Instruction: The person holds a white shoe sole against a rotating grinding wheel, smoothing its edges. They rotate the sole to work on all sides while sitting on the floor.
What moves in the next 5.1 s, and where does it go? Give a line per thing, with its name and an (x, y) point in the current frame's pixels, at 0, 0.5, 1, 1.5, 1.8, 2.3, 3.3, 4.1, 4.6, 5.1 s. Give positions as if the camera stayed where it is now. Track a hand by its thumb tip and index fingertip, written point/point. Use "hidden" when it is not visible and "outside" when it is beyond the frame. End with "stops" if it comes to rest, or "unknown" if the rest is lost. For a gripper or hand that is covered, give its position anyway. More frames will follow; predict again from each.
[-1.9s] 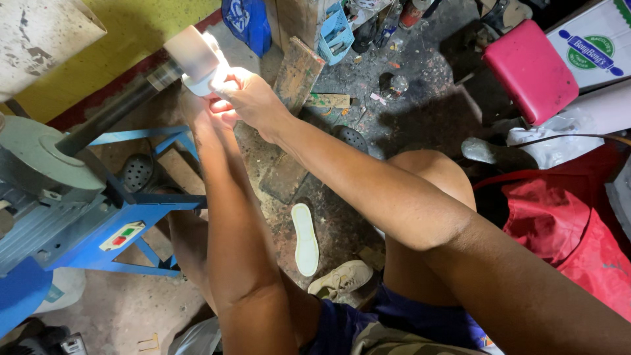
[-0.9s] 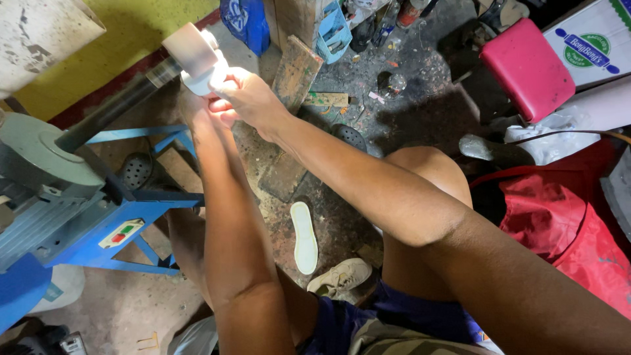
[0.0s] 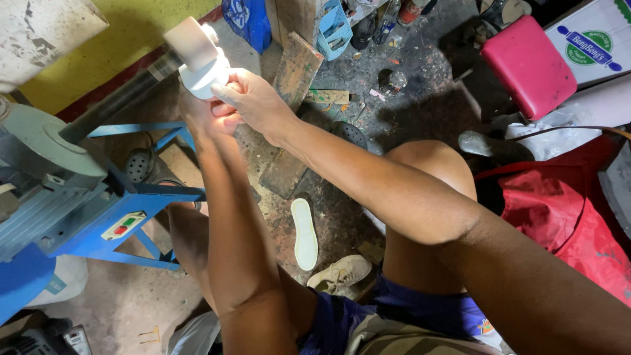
white shoe sole: (208, 75) (208, 73) (208, 76) (227, 110) (244, 142) (239, 133) (219, 72) (217, 70) stops
left hand: (198, 66)/(208, 66) (201, 67)/(213, 70) (201, 66)/(216, 67) (222, 112)/(239, 103) (221, 152)/(251, 137) (222, 127)/(247, 117) (207, 71)/(218, 60) (200, 68)/(214, 56) (199, 58)/(211, 49) (201, 67)/(221, 58)
right hand: (213, 86)/(212, 88) (213, 81)/(211, 88) (216, 89)/(212, 86) (253, 149)/(244, 133) (284, 187)/(274, 180) (251, 170)/(263, 147) (215, 86)/(235, 76) (211, 83)/(232, 73) (214, 88)/(239, 80) (221, 90)/(229, 81)

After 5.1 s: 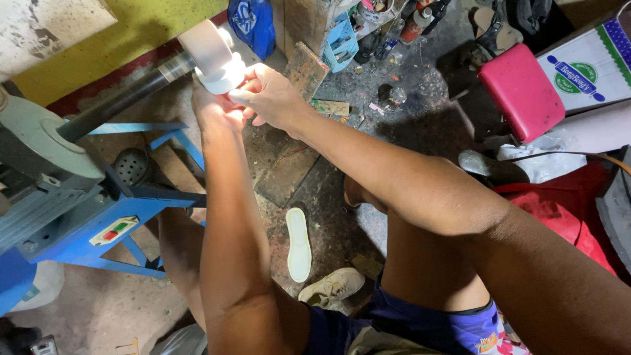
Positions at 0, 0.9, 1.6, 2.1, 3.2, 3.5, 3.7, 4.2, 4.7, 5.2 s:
white shoe sole: (222, 73) (234, 68) (219, 75) (208, 91) (234, 73) (229, 71) (230, 69) (231, 69) (233, 70) (235, 73)
left hand: (207, 68)/(228, 60) (216, 53)/(229, 56) (196, 81)/(225, 70) (203, 100)/(218, 81) (215, 63)/(237, 68) (211, 64)/(230, 60) (212, 59)/(232, 63) (210, 65)/(230, 61) (212, 66)/(229, 58) (208, 71)/(241, 64)
right hand: (231, 93)/(237, 84) (235, 76)/(244, 79) (241, 92)/(249, 81) (243, 93)/(243, 82) (247, 75)/(232, 88) (242, 71)/(226, 83) (241, 70)/(225, 82) (243, 70)/(226, 81) (249, 69)/(232, 82) (255, 74)/(237, 87)

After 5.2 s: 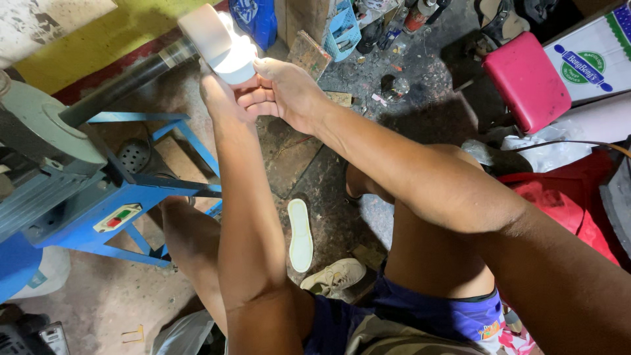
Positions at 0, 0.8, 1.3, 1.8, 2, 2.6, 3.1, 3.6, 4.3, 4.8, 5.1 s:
white shoe sole: (237, 59) (221, 64) (217, 64) (213, 65) (214, 65) (216, 69) (221, 75) (220, 66) (229, 81) (229, 59) (227, 64)
left hand: (209, 57)/(243, 50) (213, 64)/(225, 63) (208, 62)/(224, 59) (206, 65)/(222, 63) (205, 65)/(221, 62) (208, 71)/(227, 66) (205, 78)/(235, 64) (195, 59)/(230, 57) (213, 84)/(244, 73) (212, 55)/(235, 53) (213, 56)/(238, 54)
right hand: (257, 60)/(238, 74) (240, 64)/(224, 71) (233, 59)/(220, 68) (232, 63)/(219, 75) (234, 65)/(220, 76) (240, 68)/(226, 83) (248, 77)/(233, 92) (236, 65)/(227, 76) (256, 104)/(249, 111) (243, 63)/(230, 77) (243, 66)/(231, 79)

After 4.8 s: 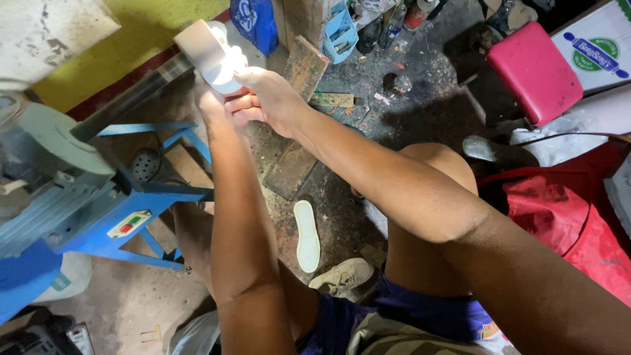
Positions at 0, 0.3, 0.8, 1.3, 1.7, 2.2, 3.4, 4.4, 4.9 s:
white shoe sole: (226, 69) (224, 74) (225, 107) (241, 201) (250, 246) (291, 238) (289, 201) (254, 107) (252, 101)
left hand: (211, 66)/(232, 63) (212, 67)/(235, 64) (202, 122)/(235, 97) (206, 214)/(228, 176) (260, 274)/(226, 226) (229, 299)/(188, 268) (226, 156)/(255, 147) (223, 80)/(250, 75) (220, 74)/(248, 72)
right hand: (237, 72)/(227, 85) (238, 75)/(228, 87) (270, 128)/(258, 135) (301, 206)/(279, 177) (326, 226)/(286, 176) (376, 243)/(323, 167) (283, 206)/(267, 185) (230, 80)/(238, 95) (228, 75)/(234, 90)

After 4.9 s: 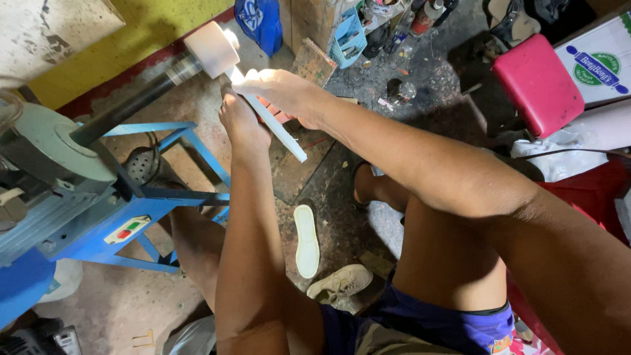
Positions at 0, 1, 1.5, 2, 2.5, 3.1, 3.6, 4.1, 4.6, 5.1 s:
white shoe sole: (260, 109) (263, 115) (268, 120) (271, 123) (264, 117) (257, 107) (263, 112) (268, 120) (269, 130) (266, 128)
left hand: (228, 80)/(256, 78) (233, 86)/(260, 82) (231, 91)/(261, 83) (233, 98)/(257, 84) (233, 91)/(260, 84) (231, 75)/(253, 75) (225, 83)/(255, 80) (231, 95)/(256, 83) (232, 104)/(232, 82) (236, 100)/(258, 89)
right hand: (238, 85)/(242, 98) (243, 96)/(249, 104) (250, 105)/(253, 106) (257, 115)/(257, 102) (250, 103)/(257, 110) (237, 83)/(241, 92) (245, 94)/(248, 105) (253, 107)/(255, 104) (266, 132)/(257, 114) (256, 120)/(258, 122)

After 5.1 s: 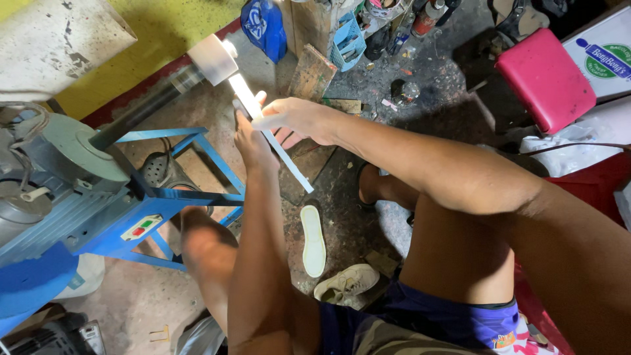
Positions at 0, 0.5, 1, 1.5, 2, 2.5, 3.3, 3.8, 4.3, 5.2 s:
white shoe sole: (266, 131) (262, 124) (278, 139) (296, 144) (312, 157) (318, 169) (290, 152) (288, 162) (331, 153) (332, 150)
white shoe sole: (313, 242) (313, 242) (313, 242) (313, 242) (313, 242) (313, 242) (313, 242) (313, 242) (313, 242) (316, 218)
left hand: (237, 106)/(259, 94) (231, 102)/(251, 93) (256, 122)/(237, 99) (238, 143)/(243, 128) (282, 169)/(256, 145) (263, 179)/(267, 166) (242, 181)/(259, 173) (246, 177)/(261, 170) (273, 196)/(271, 199) (316, 212)/(307, 207)
right hand: (255, 124)/(259, 125) (247, 115)/(251, 119) (288, 163)/(264, 135) (313, 166)/(284, 137) (326, 177)/(297, 153) (335, 183)/(302, 166) (316, 127)/(309, 106) (317, 171)/(300, 149) (339, 161)/(341, 153) (341, 159)/(342, 153)

